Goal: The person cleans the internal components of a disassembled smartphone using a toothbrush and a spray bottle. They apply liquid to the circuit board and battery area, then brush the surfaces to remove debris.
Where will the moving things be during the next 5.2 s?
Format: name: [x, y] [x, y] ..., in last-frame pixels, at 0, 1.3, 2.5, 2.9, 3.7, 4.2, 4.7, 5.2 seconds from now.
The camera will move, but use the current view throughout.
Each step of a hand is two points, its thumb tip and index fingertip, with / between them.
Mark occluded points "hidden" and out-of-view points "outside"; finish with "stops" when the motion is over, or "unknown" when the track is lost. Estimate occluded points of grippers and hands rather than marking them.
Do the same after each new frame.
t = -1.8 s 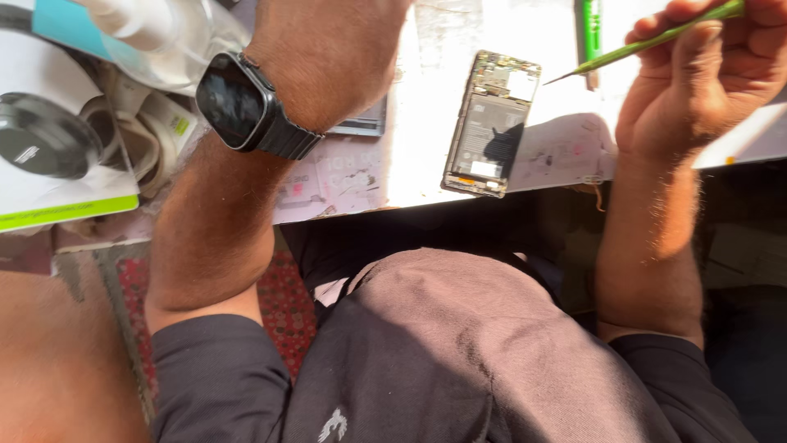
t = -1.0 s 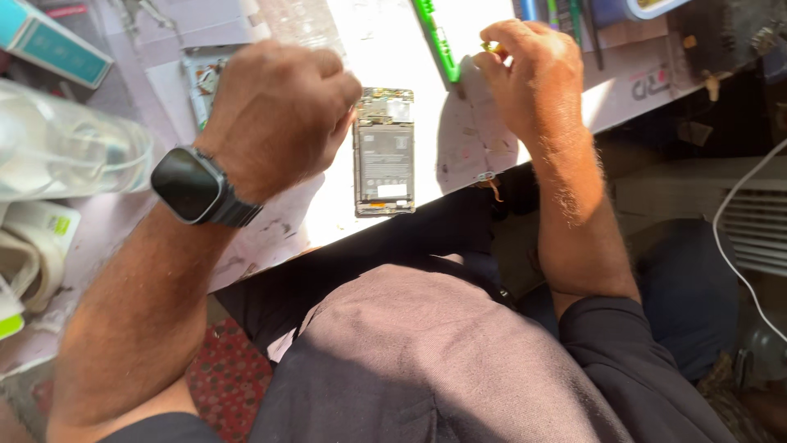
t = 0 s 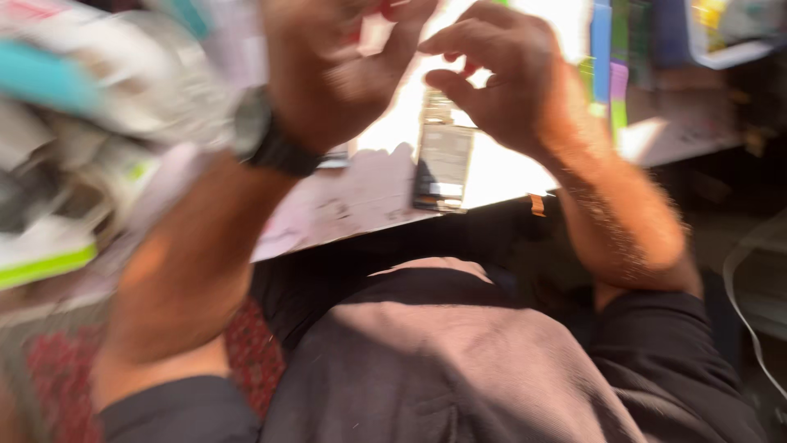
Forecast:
opened smartphone: [445, 148] [445, 148] [445, 148] [445, 148] [445, 148] [445, 148] [425, 119] [430, 119]
clear spray bottle: [154, 80] [154, 80] [131, 51] [431, 166] [503, 61] [535, 14] stops
left hand: [427, 3]/[414, 21] [441, 82]/[396, 113] [207, 79]/[34, 16] [478, 238]/[412, 99] [366, 119]/[359, 86] [372, 126]/[360, 95] [392, 179]/[405, 117] [415, 186]/[412, 145]
right hand: [434, 78]/[438, 58] [488, 177]/[504, 169] [472, 184]/[493, 176] [457, 265]/[532, 129] unknown

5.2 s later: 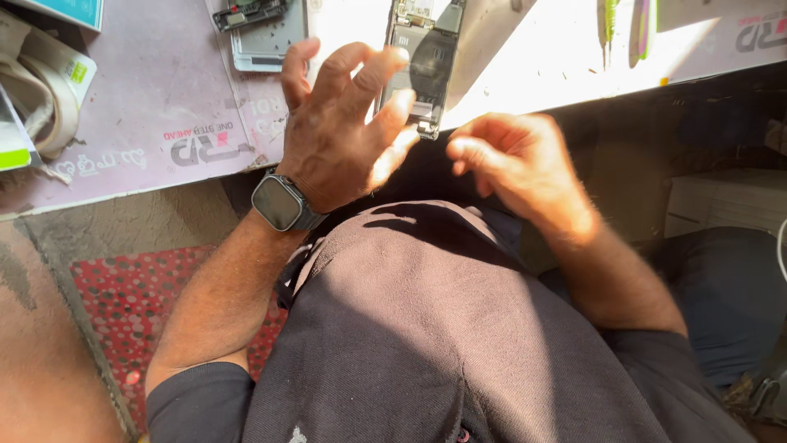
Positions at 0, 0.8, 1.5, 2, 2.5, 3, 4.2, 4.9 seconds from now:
opened smartphone: [421, 64] [454, 117] [491, 118] outside [538, 28] [493, 26] [439, 91] [504, 99]
clear spray bottle: outside outside outside outside outside outside [566, 51] [579, 37]
left hand: [410, 144]/[404, 97] [400, 148]/[413, 79] [429, 134]/[418, 89] [491, 44]/[438, 24] outside outside outside/[433, 18] [385, 20]/[456, 26]
right hand: [456, 140]/[453, 137] [491, 129]/[459, 133] [510, 117]/[507, 143] [455, 85]/[455, 82] [484, 86]/[481, 75] [458, 100]/[463, 88] [540, 107]/outside [525, 110]/outside

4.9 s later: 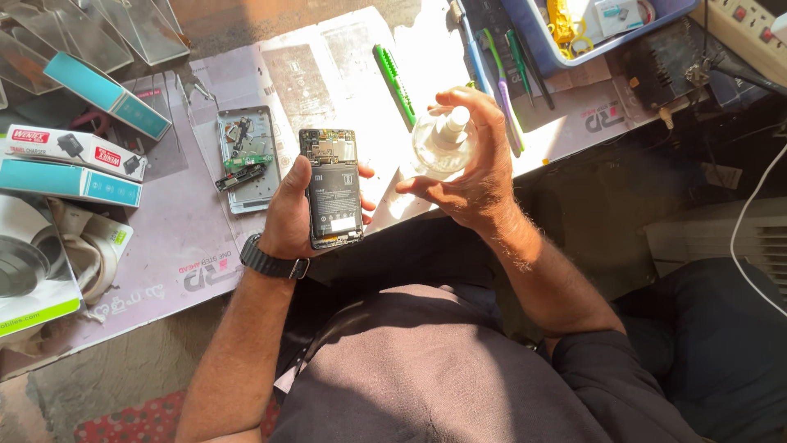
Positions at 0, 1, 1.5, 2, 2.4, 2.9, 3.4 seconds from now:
opened smartphone: [332, 188] [335, 193] [341, 197] [342, 198] [347, 201] [345, 201] [339, 195]
clear spray bottle: [443, 143] [457, 239] [433, 201] [435, 204] [424, 195] [431, 203] [409, 260]
left hand: [296, 160]/[354, 153] [304, 169]/[354, 149] [311, 176]/[361, 151] [313, 178]/[361, 154] [321, 181]/[364, 158] [319, 177]/[363, 155] [308, 167]/[349, 149]
right hand: [399, 194]/[456, 93] [476, 223]/[423, 134] [400, 219]/[380, 142] [401, 220]/[383, 142] [393, 213]/[367, 138] [398, 220]/[381, 143] [390, 283]/[357, 225]

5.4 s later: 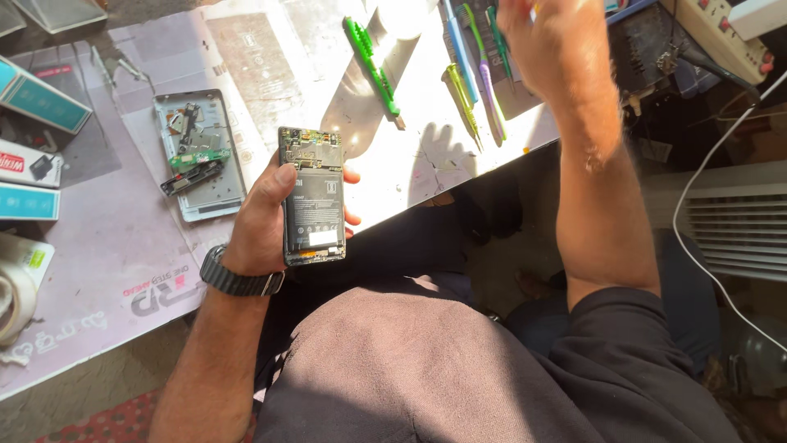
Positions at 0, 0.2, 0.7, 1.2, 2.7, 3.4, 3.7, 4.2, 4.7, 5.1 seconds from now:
opened smartphone: [312, 197] [318, 193] [319, 181] [322, 170] [333, 185] stops
green and purple toothbrush: [484, 71] [483, 56] [399, 159] [413, 142] [425, 143] [408, 161] [407, 151] [402, 173] [419, 156] [418, 160]
left hand: [285, 168]/[328, 150] [291, 164]/[335, 147] [319, 188]/[330, 128] [326, 188]/[341, 103] [335, 200]/[362, 124] [334, 187]/[363, 130] [322, 152]/[359, 148] [321, 154]/[356, 151] [322, 153]/[355, 151] [320, 147]/[357, 154]
right hand: [508, 19]/[508, 31] [491, 76]/[502, 74] [437, 150]/[427, 134] [428, 156]/[420, 138] [444, 155]/[440, 140] [431, 168]/[423, 151] [424, 171]/[418, 153] [426, 185]/[420, 167] [436, 174]/[437, 157] [435, 176]/[435, 158]

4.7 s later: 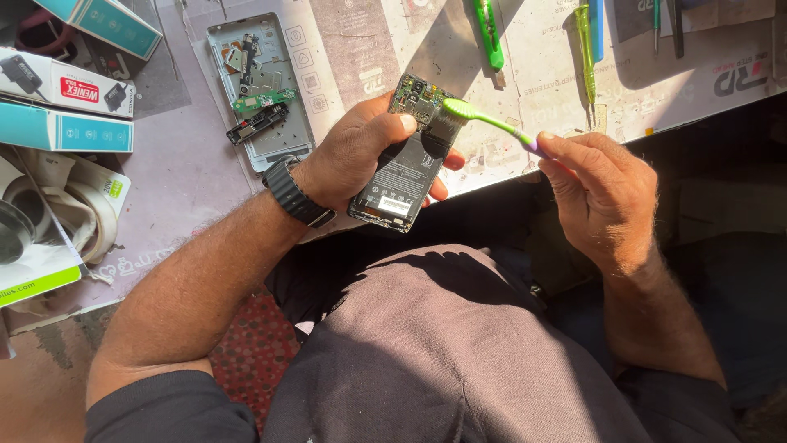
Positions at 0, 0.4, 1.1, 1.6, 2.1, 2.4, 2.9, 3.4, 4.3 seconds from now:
green and purple toothbrush: [524, 139] [520, 144] [493, 160] [498, 139] [486, 131] [475, 130] [495, 112] [510, 117] [501, 150]
left hand: [406, 115]/[442, 112] [405, 108]/[443, 116] [399, 122]/[438, 109] [398, 125]/[436, 108] [401, 133]/[437, 108] [398, 165]/[439, 112] [401, 163]/[438, 117] [404, 159]/[442, 113] [399, 147]/[438, 106]
right hand: [534, 158]/[542, 139] [532, 162]/[540, 141] [510, 174]/[512, 153] [508, 165]/[509, 145] [502, 143]/[499, 125] [499, 140]/[498, 120] [504, 142]/[502, 121] [521, 137]/[524, 115] [523, 159]/[525, 140]

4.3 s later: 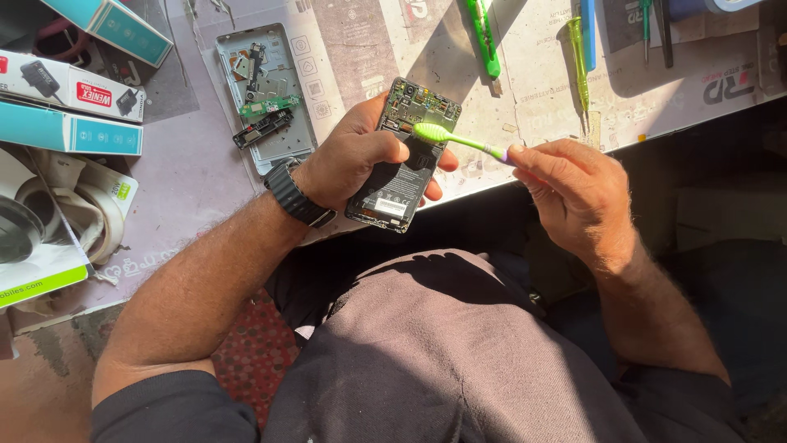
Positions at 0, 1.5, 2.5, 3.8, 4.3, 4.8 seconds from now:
green and purple toothbrush: [498, 153] [508, 133] [521, 128] [530, 138] [515, 161] [499, 151]
right hand: [519, 162]/[521, 142] [517, 144]/[517, 126] [528, 142]/[532, 121] [535, 154]/[543, 138] [528, 163]/[534, 148] [524, 153]/[526, 135]

